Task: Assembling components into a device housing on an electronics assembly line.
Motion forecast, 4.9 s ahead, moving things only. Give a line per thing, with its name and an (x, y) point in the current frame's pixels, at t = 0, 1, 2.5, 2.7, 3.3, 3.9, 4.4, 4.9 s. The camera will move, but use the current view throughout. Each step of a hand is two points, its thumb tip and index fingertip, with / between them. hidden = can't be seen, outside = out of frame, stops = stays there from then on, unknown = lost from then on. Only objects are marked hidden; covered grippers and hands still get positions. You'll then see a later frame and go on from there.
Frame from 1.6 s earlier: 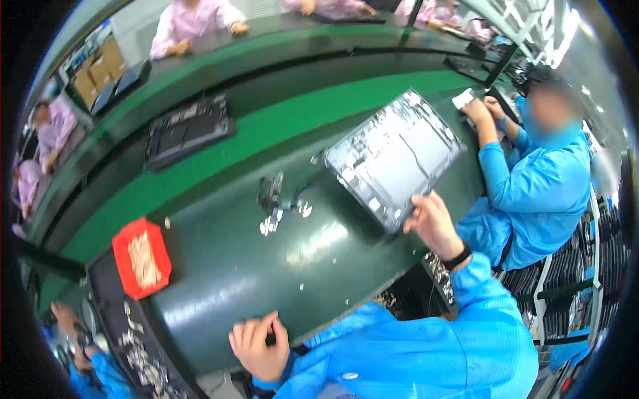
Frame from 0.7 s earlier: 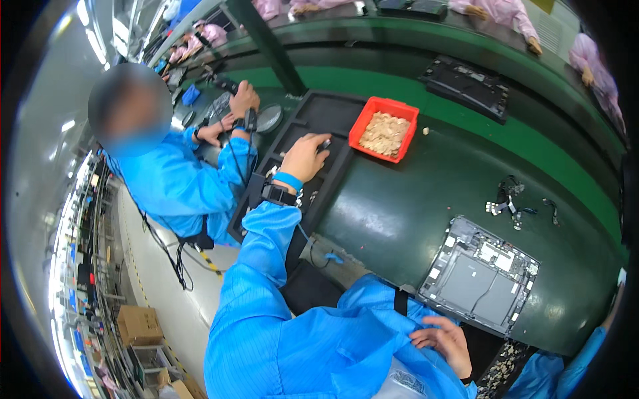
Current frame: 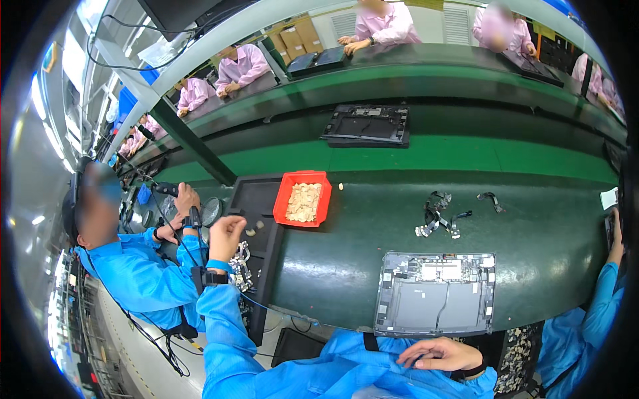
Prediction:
black flex cable: (241, 219) (431, 202) (421, 224) (416, 227) (399, 241) (402, 236) (397, 236) (402, 222)
left hand: (243, 224)/(241, 220) (425, 206)/(424, 193) (412, 224)/(414, 217) (408, 228)/(409, 223) (381, 228)/(380, 225) (395, 244)/(398, 233) (370, 228)/(370, 226) (397, 226)/(391, 227)
right hand: (416, 365)/(401, 357) (436, 214)/(431, 199) (425, 229)/(418, 222) (420, 237)/(413, 228) (408, 247)/(401, 237) (407, 246)/(402, 235) (409, 247)/(401, 236) (415, 234)/(408, 219)

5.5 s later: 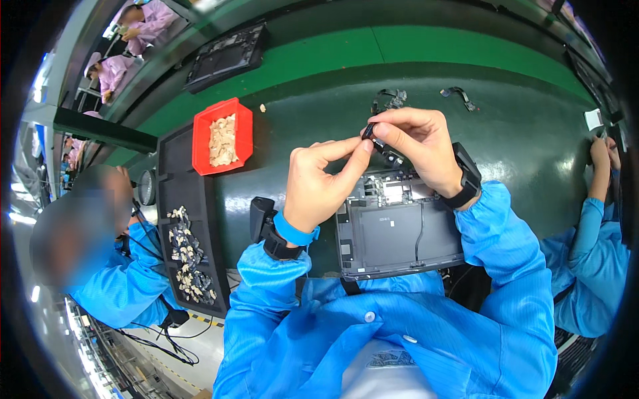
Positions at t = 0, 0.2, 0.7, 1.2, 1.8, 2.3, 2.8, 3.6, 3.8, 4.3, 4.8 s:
black flex cable: (381, 146) (470, 131) (464, 197) (462, 200) (457, 205) (456, 204) (455, 203) (457, 205) (454, 205) (476, 205) (462, 211)
left hand: (367, 151)/(366, 139) (371, 178)/(367, 153) (401, 207)/(418, 192) (420, 210)/(443, 195) (419, 213)/(438, 198) (417, 212)/(438, 198) (419, 212)/(437, 198) (418, 208)/(435, 197) (422, 205)/(437, 194) (462, 219)/(468, 208) (452, 223)/(463, 214)
right hand: (380, 131)/(367, 121) (485, 116)/(468, 106) (463, 196)/(463, 188) (459, 191)/(459, 189) (452, 198)/(452, 199) (451, 199)/(451, 201) (451, 198)/(450, 200) (452, 197)/(451, 201) (456, 198)/(451, 200) (492, 192)/(484, 185) (503, 188)/(497, 179)

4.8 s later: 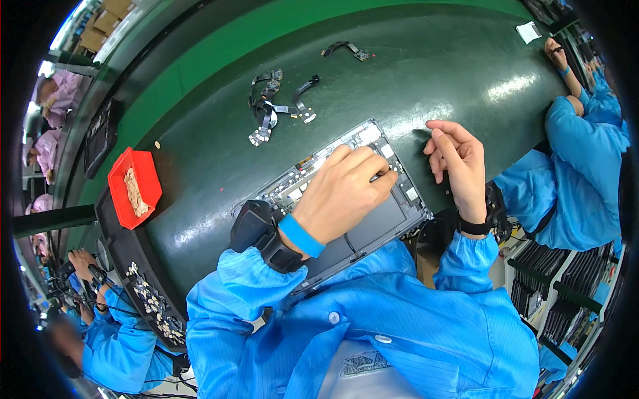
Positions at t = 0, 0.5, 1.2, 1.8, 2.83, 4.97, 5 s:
open gray tablet housing: (339, 207) (339, 207) (339, 207) (331, 198) (181, 36) (98, 119) (98, 119)
open gray tablet housing: outside outside outside outside outside (349, 225) (342, 222)
left hand: (381, 192)/(390, 179) (382, 188)/(391, 176) (396, 193)/(394, 174) (392, 250)/(405, 193) (254, 268)/(253, 248) (143, 261)/(132, 248) (144, 259)/(132, 244)
right hand: (435, 133)/(426, 125) (435, 133)/(426, 125) (417, 146)/(410, 141) (409, 167)/(413, 160) outside (458, 201)/(448, 171) (448, 205)/(439, 173)

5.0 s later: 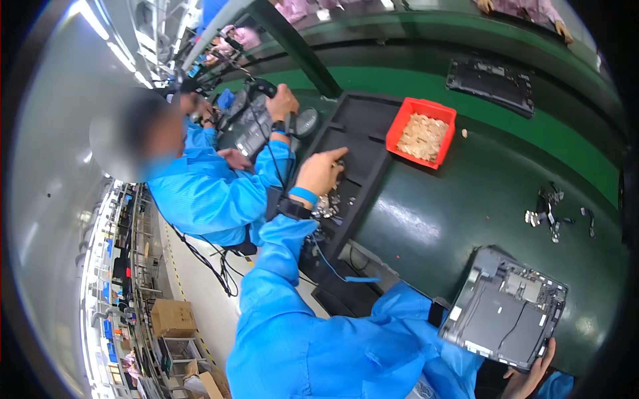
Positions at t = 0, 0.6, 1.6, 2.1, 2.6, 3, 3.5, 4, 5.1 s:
open gray tablet housing: (505, 310) (506, 287) (497, 285) stops
black flex cable: (337, 164) (333, 147) (561, 211) (535, 212) (540, 210) (533, 213) (533, 202) (537, 214) (531, 196)
left hand: (340, 169)/(343, 149) (349, 142)/(349, 130) (544, 244)/(553, 229) (525, 216)/(531, 204) (532, 216)/(538, 205) (528, 218)/(527, 213) (442, 121)/(437, 106) (434, 116)/(434, 107) (450, 158)/(449, 146)
right hand: (541, 358)/(551, 337) (541, 323)/(563, 300) (575, 203)/(568, 194) (539, 222)/(539, 209) (539, 223)/(539, 215) (539, 225)/(541, 221) (537, 218)/(537, 186) (544, 215)/(537, 204) (536, 213)/(530, 196)

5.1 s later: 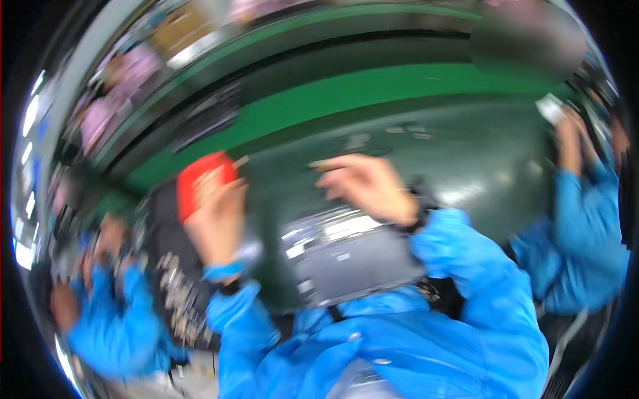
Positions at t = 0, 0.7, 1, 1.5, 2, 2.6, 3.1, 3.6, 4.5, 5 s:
black flex cable: (321, 168) (305, 189) (304, 198) (302, 207) (327, 174) (286, 186) (323, 184) (367, 161) (405, 227) (414, 227)
left hand: (237, 194)/(232, 185) (298, 197)/(297, 182) (298, 202)/(300, 188) (292, 205)/(294, 198) (207, 191)/(200, 182) (290, 194)/(296, 200) (322, 230)/(323, 218) outside (369, 236)/(386, 223) (381, 235)/(395, 222)
right hand: (336, 177)/(322, 167) (314, 199)/(307, 191) (313, 210)/(308, 202) (313, 219)/(308, 211) (336, 182)/(326, 175) (310, 204)/(300, 191) (315, 173)/(304, 169) (365, 140)/(356, 134) (403, 227)/(402, 221) (409, 224)/(410, 220)

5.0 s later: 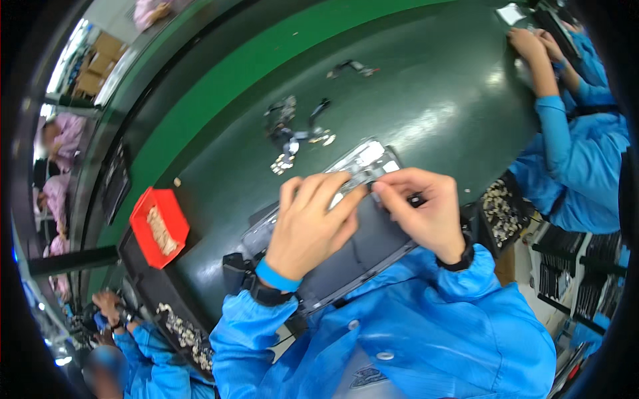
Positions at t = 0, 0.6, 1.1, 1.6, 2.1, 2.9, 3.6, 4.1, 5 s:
black flex cable: (384, 190) (370, 188) (366, 189) (365, 188) (365, 189) (364, 190) (379, 196) (380, 191) (377, 178)
left hand: (348, 210)/(359, 191) (341, 215)/(349, 189) (342, 215)/(346, 196) (341, 214)/(345, 196) (342, 214)/(346, 195) (341, 213)/(348, 195) (373, 216)/(372, 203) (380, 207)/(386, 194) (385, 198)/(387, 189)
right hand: (377, 189)/(377, 183) (368, 185)/(369, 181) (363, 185)/(364, 181) (362, 184)/(363, 181) (363, 185)/(362, 181) (361, 187)/(361, 186) (375, 182)/(368, 173) (407, 141)/(401, 144) (406, 137)/(400, 139)

